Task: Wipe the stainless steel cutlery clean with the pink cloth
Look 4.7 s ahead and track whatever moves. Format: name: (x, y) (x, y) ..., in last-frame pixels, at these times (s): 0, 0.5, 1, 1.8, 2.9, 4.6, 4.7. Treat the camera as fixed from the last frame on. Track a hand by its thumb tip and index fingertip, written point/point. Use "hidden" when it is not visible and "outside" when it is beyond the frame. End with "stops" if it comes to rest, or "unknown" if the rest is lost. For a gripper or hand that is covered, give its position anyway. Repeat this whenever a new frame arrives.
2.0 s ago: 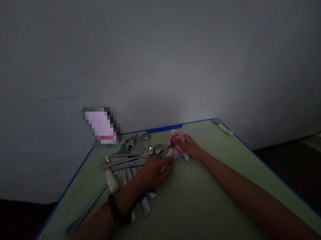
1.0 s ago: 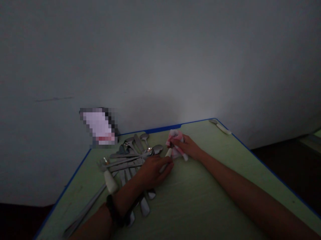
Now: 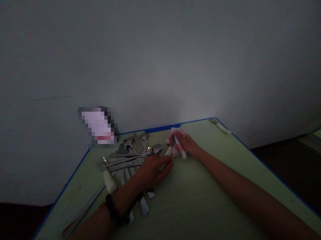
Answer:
pink and white cloth: (176, 142) (179, 139) (177, 138) (177, 135) (173, 139) (181, 136) (181, 137)
fork with cream handle: (169, 151) (166, 146) (166, 146) (166, 148) (169, 149) (172, 145) (172, 146)
left hand: (171, 165)/(171, 166) (171, 164)/(172, 159) (170, 166)/(174, 155) (174, 169)/(176, 167) (169, 171)/(173, 170) (165, 156)/(168, 146) (165, 157)/(168, 146)
right hand: (177, 132)/(170, 139) (186, 127)/(173, 131) (181, 132)/(173, 133) (181, 132)/(174, 131) (177, 138)/(172, 132) (185, 128)/(177, 132) (183, 129)/(175, 133)

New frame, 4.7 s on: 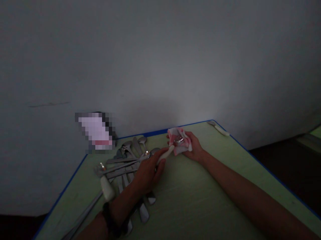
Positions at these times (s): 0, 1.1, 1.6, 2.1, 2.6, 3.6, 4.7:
pink and white cloth: (180, 140) (179, 138) (172, 141) (171, 141) (169, 140) (166, 140) (165, 144)
fork with cream handle: (171, 149) (169, 151) (165, 149) (160, 146) (160, 146) (156, 145) (157, 148)
left hand: (164, 161)/(167, 150) (167, 165)/(170, 164) (167, 164)/(171, 160) (164, 160)/(167, 155) (164, 159)/(166, 154) (162, 156)/(163, 149) (164, 157)/(165, 152)
right hand: (182, 132)/(174, 136) (182, 128)/(173, 133) (179, 130)/(170, 136) (174, 138)/(172, 137) unknown

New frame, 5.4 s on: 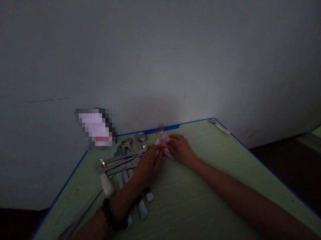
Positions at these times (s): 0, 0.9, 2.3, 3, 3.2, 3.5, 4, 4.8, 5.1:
pink and white cloth: (165, 144) (173, 139) (170, 143) (170, 139) (168, 141) (170, 137) (171, 138) (164, 142) (166, 142)
fork with cream handle: (158, 141) (166, 148) (165, 154) (166, 151) (165, 151) (166, 149) (165, 149) (163, 152) (163, 154)
left hand: (162, 154)/(165, 148) (165, 162)/(170, 160) (165, 167)/(169, 168) (167, 164)/(171, 165) (167, 164)/(171, 165) (167, 161)/(171, 160) (166, 162)/(170, 162) (167, 164)/(170, 163) (167, 166)/(169, 167)
right hand: (169, 146)/(167, 144) (179, 135)/(179, 132) (171, 147)/(169, 140) (173, 137)/(167, 141) (171, 138)/(165, 142) (176, 133)/(169, 136) (175, 134)/(170, 138) (168, 141)/(166, 140) (167, 143)/(167, 141)

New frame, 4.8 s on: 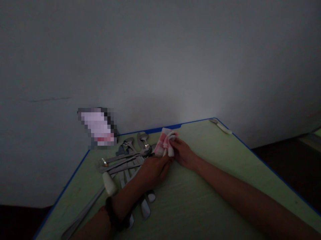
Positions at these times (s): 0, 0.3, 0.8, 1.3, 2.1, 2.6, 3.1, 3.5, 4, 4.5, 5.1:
pink and white cloth: (166, 142) (168, 142) (172, 138) (173, 137) (176, 133) (177, 133) (172, 136) stops
fork with cream handle: (165, 152) (165, 153) (166, 152) (168, 151) (172, 146) (165, 138) (170, 148) (172, 146) (172, 146) (173, 146) (171, 142)
left hand: (169, 164)/(171, 163) (169, 166)/(171, 166) (170, 167)/(168, 171) (168, 167)/(171, 167) (170, 161)/(167, 162) (163, 154)/(162, 157) (170, 161)/(167, 163) (170, 161)/(164, 166) (170, 161)/(164, 169) (171, 163)/(167, 169) (168, 158)/(166, 163)
right hand: (170, 140)/(168, 140) (168, 142)/(168, 140) (173, 135)/(174, 135) (171, 138)/(172, 137) (177, 131)/(174, 132) (182, 129)/(178, 129) (174, 134)/(170, 136) stops

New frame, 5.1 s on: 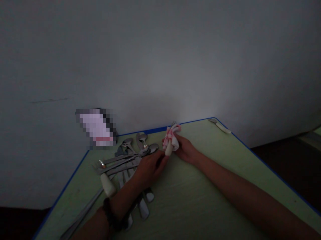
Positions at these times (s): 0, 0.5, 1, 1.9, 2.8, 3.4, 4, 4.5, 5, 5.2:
pink and white cloth: (171, 137) (169, 139) (168, 139) (167, 144) (168, 145) (168, 145) (167, 143) (169, 143) (170, 139) (172, 139)
fork with cream handle: (170, 142) (168, 138) (167, 138) (167, 137) (168, 136) (168, 137) (167, 137) (164, 143) (165, 149) (166, 150)
right hand: (173, 133)/(168, 136) (171, 137)/(166, 139) (171, 137)/(166, 141) (165, 153)/(161, 146) (166, 150)/(162, 148) (167, 149)/(164, 149) (168, 143)/(165, 146) (168, 143)/(164, 143) (169, 138)/(166, 138) (169, 139)/(167, 139)

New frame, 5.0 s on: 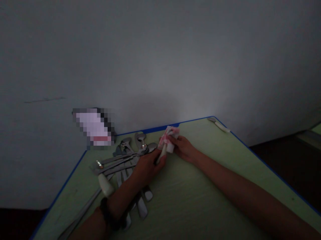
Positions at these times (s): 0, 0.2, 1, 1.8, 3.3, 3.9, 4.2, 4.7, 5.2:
pink and white cloth: (169, 139) (171, 138) (175, 134) (172, 137) (172, 134) (168, 138) (168, 139) (168, 138) (170, 136)
fork with cream handle: (164, 149) (165, 149) (165, 148) (164, 148) (161, 141) (161, 142) (163, 141) (163, 143) (165, 144)
left hand: (164, 158)/(164, 156) (164, 158)/(164, 159) (164, 157)/(163, 159) (165, 155)/(165, 156) (160, 150)/(158, 143) (159, 149)/(158, 147) (160, 150)/(159, 147) (162, 152)/(159, 147) (164, 153)/(162, 147)
right hand: (168, 137)/(165, 138) (168, 138)/(166, 139) (175, 131)/(170, 134) (171, 136)/(167, 139) (175, 135)/(173, 132) (173, 139)/(171, 138) (172, 140)/(170, 138) (172, 136)/(170, 136) (174, 131)/(171, 132)

